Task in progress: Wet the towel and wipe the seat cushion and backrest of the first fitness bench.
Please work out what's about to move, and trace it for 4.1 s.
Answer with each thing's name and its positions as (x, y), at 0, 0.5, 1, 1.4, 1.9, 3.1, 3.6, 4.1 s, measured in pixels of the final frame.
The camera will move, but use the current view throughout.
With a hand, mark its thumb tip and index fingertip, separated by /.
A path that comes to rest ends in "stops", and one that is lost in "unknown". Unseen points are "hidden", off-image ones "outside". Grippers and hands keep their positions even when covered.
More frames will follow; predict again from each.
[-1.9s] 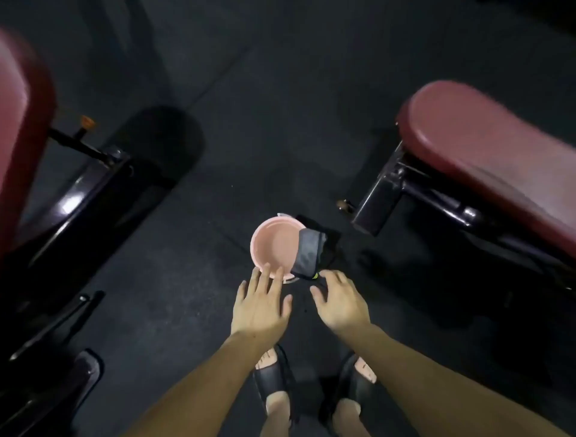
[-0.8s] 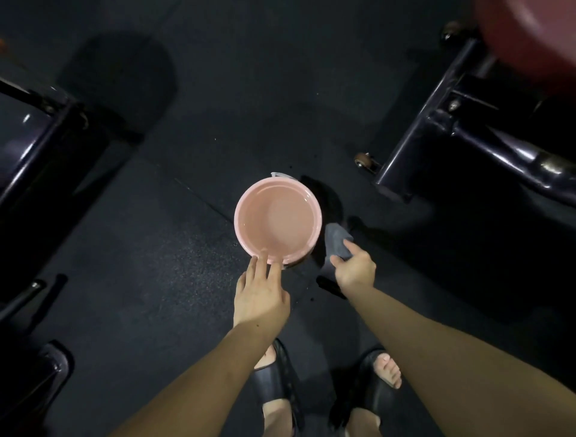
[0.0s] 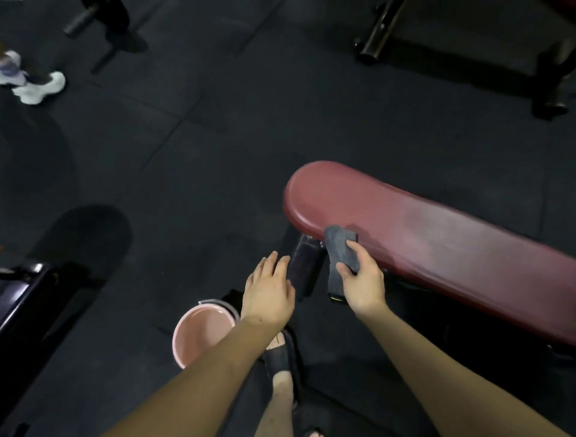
gray towel with yellow underside: (339, 258) (346, 183) (336, 175) (325, 165) (308, 162) (350, 171) (333, 175) (314, 183)
left hand: (286, 277)/(284, 251) (297, 210)/(295, 193) (294, 206)/(289, 185) (294, 208)/(290, 186) (283, 205)/(279, 191) (297, 196)/(298, 177) (296, 201)/(302, 181) (287, 214)/(293, 192)
right hand: (341, 264)/(349, 241) (350, 189)/(353, 171) (338, 179)/(340, 167) (327, 169)/(329, 161) (312, 164)/(312, 156) (354, 174)/(355, 169) (339, 178)/(338, 174) (318, 187)/(317, 182)

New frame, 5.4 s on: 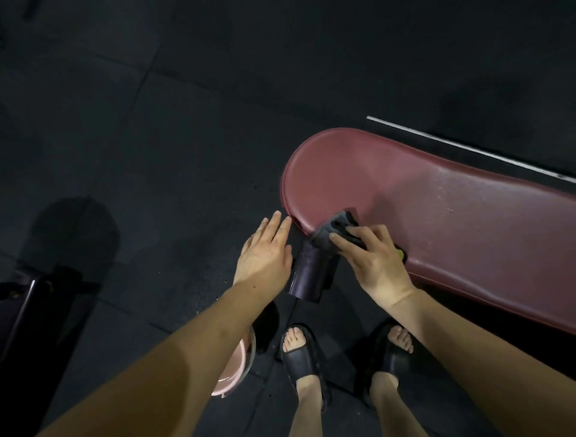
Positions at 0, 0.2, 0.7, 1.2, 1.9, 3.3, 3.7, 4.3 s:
gray towel with yellow underside: (337, 231) (307, 203) (412, 188) (448, 179) (417, 150) (394, 221) (369, 202) (411, 182)
left hand: (285, 244)/(284, 214) (291, 239)/(286, 211) (337, 212)/(342, 186) (352, 183)/(354, 160) (350, 186)/(355, 160) (330, 215)/(338, 195) (331, 215)/(339, 193) (372, 219)/(368, 195)
right hand: (352, 245)/(341, 232) (314, 209)/(310, 198) (412, 199)/(416, 186) (459, 183)/(464, 171) (422, 159)/(424, 147) (410, 231)/(413, 209) (374, 210)/(378, 186) (415, 196)/(423, 171)

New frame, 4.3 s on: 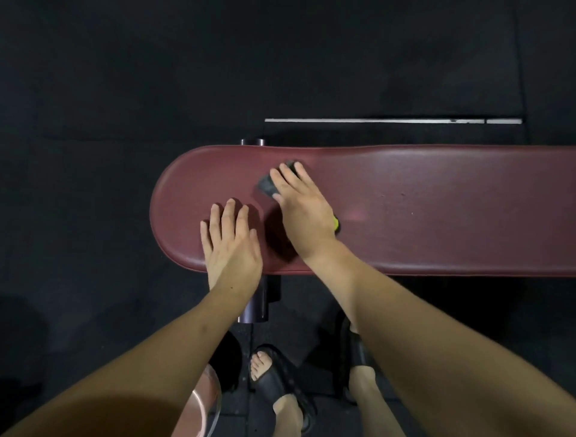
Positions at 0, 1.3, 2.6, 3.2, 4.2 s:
gray towel with yellow underside: (272, 183) (357, 159) (426, 176) (420, 212) (355, 224)
left hand: (249, 231)/(240, 208) (295, 195)/(297, 175) (297, 197)/(297, 175) (290, 208)/(298, 193) (297, 215)/(298, 199)
right hand: (282, 195)/(278, 168) (375, 161)/(370, 142) (434, 185)/(437, 166) (430, 224)/(434, 204) (370, 233)/(370, 212)

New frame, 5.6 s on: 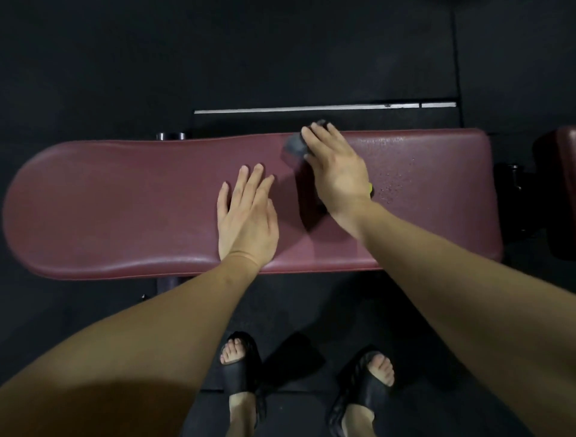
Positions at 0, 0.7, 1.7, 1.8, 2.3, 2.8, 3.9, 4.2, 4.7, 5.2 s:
gray towel with yellow underside: (299, 147) (312, 178) (317, 146) (374, 139) (387, 135) (380, 146) (382, 223) (307, 228) (395, 215) (430, 214)
left hand: (263, 200)/(265, 174) (272, 204)/(270, 176) (275, 205)/(272, 175) (275, 204)/(270, 177) (296, 201)/(296, 174) (297, 201)/(296, 173) (282, 214)/(293, 198) (280, 220)/(290, 199) (313, 215)/(318, 199) (347, 210)/(353, 195)
right hand: (315, 150)/(311, 125) (324, 187)/(321, 162) (333, 153)/(329, 129) (380, 147)/(380, 124) (396, 146)/(394, 124) (393, 154)/(393, 132) (392, 236)/(393, 213) (322, 246)/(315, 220) (402, 230)/(411, 207) (430, 230)/(440, 207)

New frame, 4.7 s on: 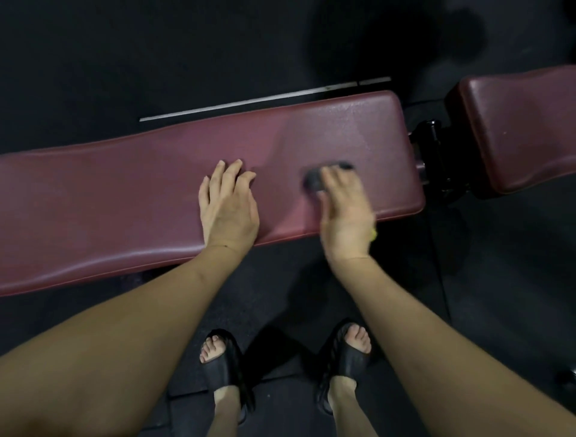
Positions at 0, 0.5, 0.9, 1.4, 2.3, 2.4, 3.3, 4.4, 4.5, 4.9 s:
gray towel with yellow underside: (318, 179) (351, 173) (324, 124) (350, 103) (320, 100) (328, 100) (395, 153) (311, 187) stops
left hand: (243, 192)/(247, 176) (274, 181)/(280, 167) (287, 159)/(283, 134) (287, 161)/(283, 136) (288, 161)/(283, 136) (289, 162)/(284, 136) (290, 161)/(284, 136) (272, 170)/(276, 147) (275, 175)/(280, 154) (260, 211)/(268, 188)
right hand: (326, 192)/(331, 169) (353, 189)/(358, 165) (335, 126)/(332, 102) (363, 111)/(358, 89) (327, 109)/(326, 91) (341, 107)/(338, 89) (401, 165)/(404, 142) (320, 199)/(321, 176) (328, 201)/(324, 182) (323, 204)/(325, 180)

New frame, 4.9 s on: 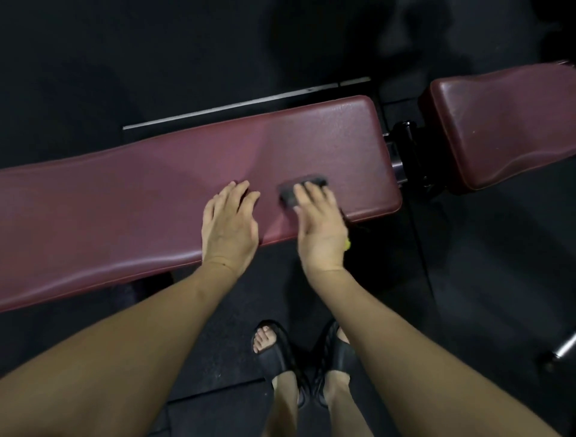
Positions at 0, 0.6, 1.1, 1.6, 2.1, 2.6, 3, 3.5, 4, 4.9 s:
gray towel with yellow underside: (293, 193) (392, 196) (478, 212) (511, 138) (441, 80) (460, 122) (470, 130) (471, 118) (472, 83) (550, 56)
left hand: (243, 218)/(250, 195) (289, 227)/(293, 203) (410, 219)/(402, 195) (458, 161)/(449, 138) (429, 141)/(422, 117) (430, 145)/(419, 124) (430, 154)/(418, 134) (439, 143)/(429, 122) (457, 125)/(444, 103) (508, 109)/(491, 89)
right hand: (304, 208)/(304, 185) (401, 207)/(399, 184) (475, 195)/(467, 174) (519, 139)/(512, 116) (451, 83)/(443, 67) (468, 125)/(457, 112) (480, 141)/(467, 126) (483, 121)/(471, 108) (486, 81)/(474, 72) (559, 60)/(549, 56)

